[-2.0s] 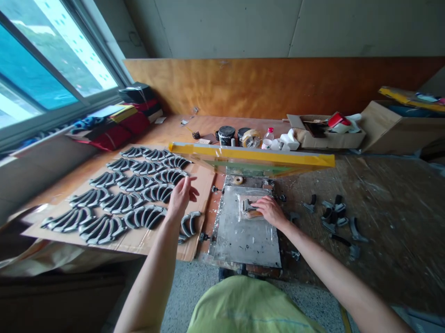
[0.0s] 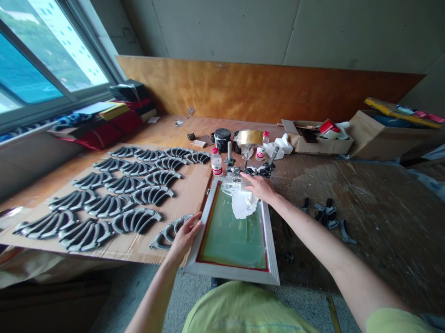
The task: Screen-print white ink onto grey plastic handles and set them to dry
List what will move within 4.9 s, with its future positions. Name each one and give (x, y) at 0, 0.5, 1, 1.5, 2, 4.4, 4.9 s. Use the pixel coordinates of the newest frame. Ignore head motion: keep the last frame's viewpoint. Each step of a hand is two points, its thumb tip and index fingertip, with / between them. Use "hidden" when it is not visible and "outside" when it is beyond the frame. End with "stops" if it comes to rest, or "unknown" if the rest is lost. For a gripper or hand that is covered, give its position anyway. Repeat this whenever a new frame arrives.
aluminium screen-printing frame with green mesh: (234, 230) (247, 168) (250, 166) (250, 166) (250, 166) (240, 210) (234, 225)
small ink-covered squeegee: (234, 186) (234, 186) (234, 186) (234, 186) (234, 186) (234, 186) (243, 194)
bunch of grey plastic handles: (170, 233) (170, 233) (170, 233) (170, 233) (173, 233) (193, 168) (193, 168)
grey plastic handle: hidden (249, 209) (199, 235) hidden hidden hidden hidden
grey plastic handle: hidden hidden hidden (303, 211) (254, 210) hidden hidden
left hand: (202, 221)/(202, 214) (188, 165)/(202, 169) (198, 233)/(205, 239) unknown
right hand: (247, 188)/(241, 174) (255, 210)/(255, 203) (265, 217)/(256, 214) (308, 211)/(302, 210) (259, 212)/(255, 210) (272, 195)/(269, 188) (250, 198)/(248, 198)

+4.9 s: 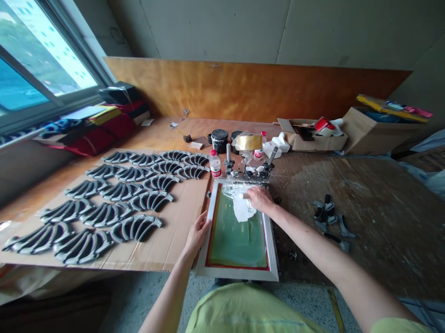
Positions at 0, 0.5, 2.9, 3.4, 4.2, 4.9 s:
aluminium screen-printing frame with green mesh: (238, 229) (238, 230) (242, 211) (237, 229) (237, 230) (248, 169)
small ink-covered squeegee: (244, 195) (245, 206) (248, 172) (245, 193) (245, 198) hidden
left hand: (210, 220)/(207, 212) (210, 220)/(210, 215) (193, 198)/(203, 200) (209, 225)/(208, 219) (209, 224)/(208, 219) (193, 174)/(203, 175)
right hand: (251, 199)/(249, 200) (254, 206)/(248, 209) (271, 194)/(265, 189) (251, 197)/(248, 198) (250, 203)/(244, 198) (255, 213)/(255, 207)

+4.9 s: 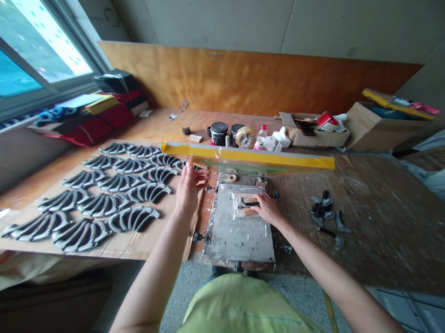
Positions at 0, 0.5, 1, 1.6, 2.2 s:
aluminium screen-printing frame with green mesh: (247, 162) (244, 161) (244, 161) (240, 205) (233, 222)
small ink-covered squeegee: hidden hidden hidden (249, 166) (243, 194)
grey plastic handle: (249, 203) (185, 231) (182, 225) (180, 225) (176, 226)
grey plastic handle: hidden (314, 218) (278, 204) hidden hidden
left hand: (190, 165)/(201, 166) (183, 222)/(188, 237) (183, 207)/(183, 215) (190, 189)/(201, 192) (206, 219)/(205, 212)
right hand: (252, 207)/(253, 201) (306, 216)/(306, 218) (279, 209)/(279, 204) (269, 191)/(265, 190) (251, 197)/(247, 199)

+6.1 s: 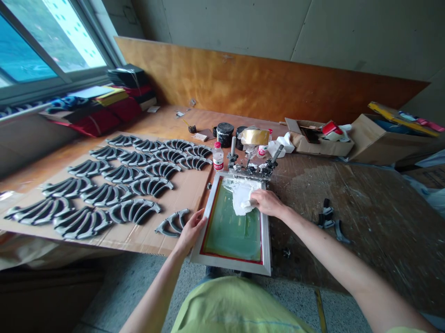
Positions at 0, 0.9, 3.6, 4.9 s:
aluminium screen-printing frame with green mesh: (234, 222) (250, 185) (264, 162) (264, 162)
small ink-covered squeegee: (248, 203) (255, 161) stops
white wiping tissue: hidden hidden (295, 173) (237, 237)
grey plastic handle: hidden (250, 205) (215, 227) (228, 223)
left hand: (206, 218)/(205, 211) (194, 166)/(205, 171) (225, 225)/(219, 226) (241, 237)/(237, 239)
right hand: (255, 203)/(252, 207) (269, 187)/(269, 187) (292, 177)/(294, 173) (229, 231)/(237, 236)

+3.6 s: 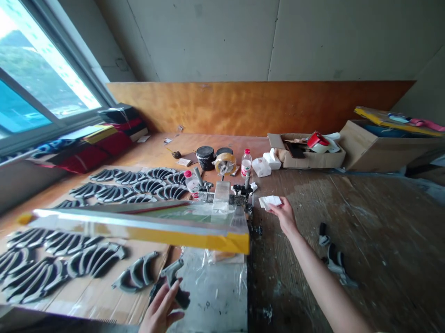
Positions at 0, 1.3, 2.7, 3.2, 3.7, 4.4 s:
white wiping tissue: (270, 201) outside (190, 264) (266, 203) (255, 188) hidden
grey plastic handle: (175, 280) (183, 280) (195, 294) (207, 288) (270, 271) hidden
grey plastic handle: hidden (322, 236) (322, 236) (322, 236) (326, 240) (224, 246)
left hand: (176, 284)/(180, 279) (181, 313)/(178, 314) (192, 324)/(197, 307) (211, 291)/(211, 284) (271, 281)/(269, 271) (251, 309)/(255, 296)
right hand: (269, 204)/(273, 198) (154, 312)/(167, 318) (193, 256)/(205, 257) (261, 201)/(264, 199) (310, 221)/(320, 216) (233, 247)/(226, 241)

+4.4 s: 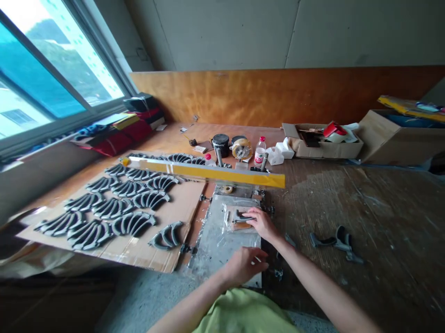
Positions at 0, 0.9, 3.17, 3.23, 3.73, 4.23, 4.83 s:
grey plastic handle: (243, 216) hidden (234, 218) (235, 217) (207, 237) (142, 258) hidden
grey plastic handle: (322, 241) (322, 241) (322, 241) (322, 241) (322, 241) (321, 244) (234, 218)

